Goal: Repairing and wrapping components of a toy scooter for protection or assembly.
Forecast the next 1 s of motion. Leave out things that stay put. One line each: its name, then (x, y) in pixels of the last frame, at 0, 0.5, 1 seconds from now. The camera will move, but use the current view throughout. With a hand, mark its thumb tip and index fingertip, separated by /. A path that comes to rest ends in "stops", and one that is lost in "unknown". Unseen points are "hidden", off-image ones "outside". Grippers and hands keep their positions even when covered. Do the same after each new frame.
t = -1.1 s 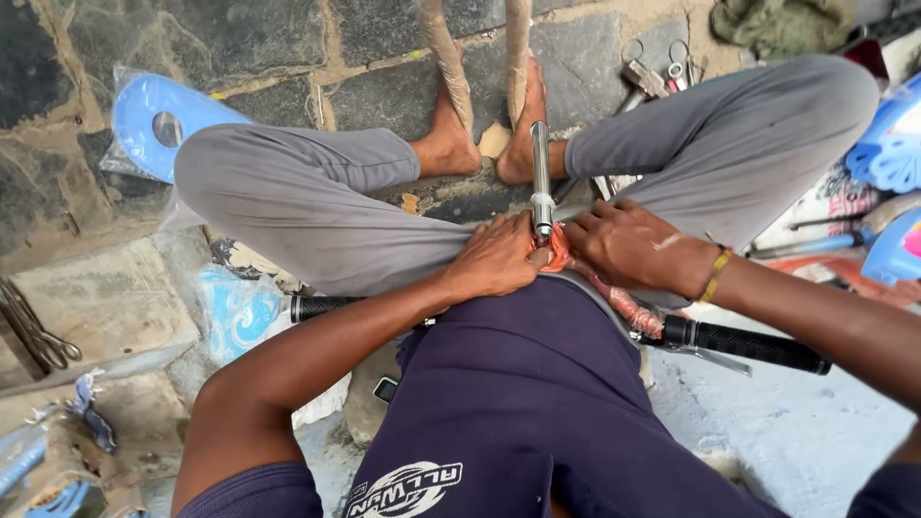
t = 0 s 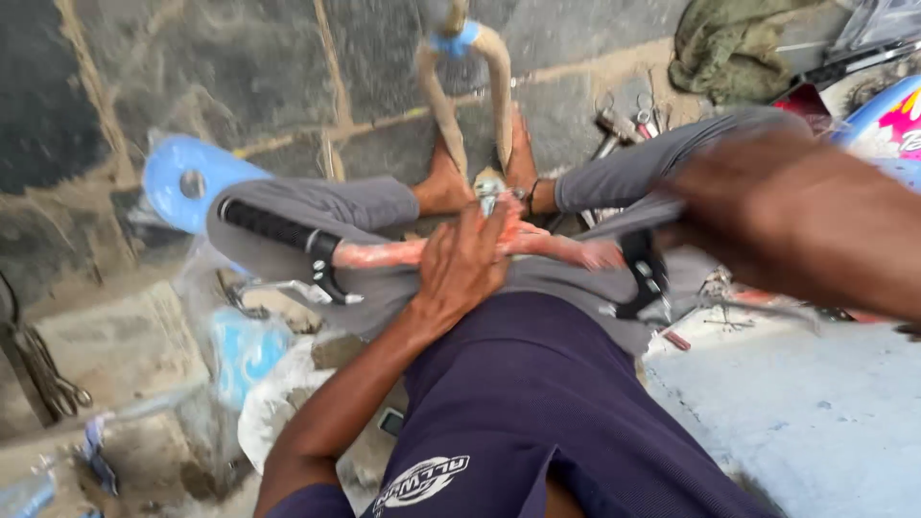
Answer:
right hand: (673, 247)/(660, 193) (742, 138)/(750, 129) (737, 154)/(737, 144)

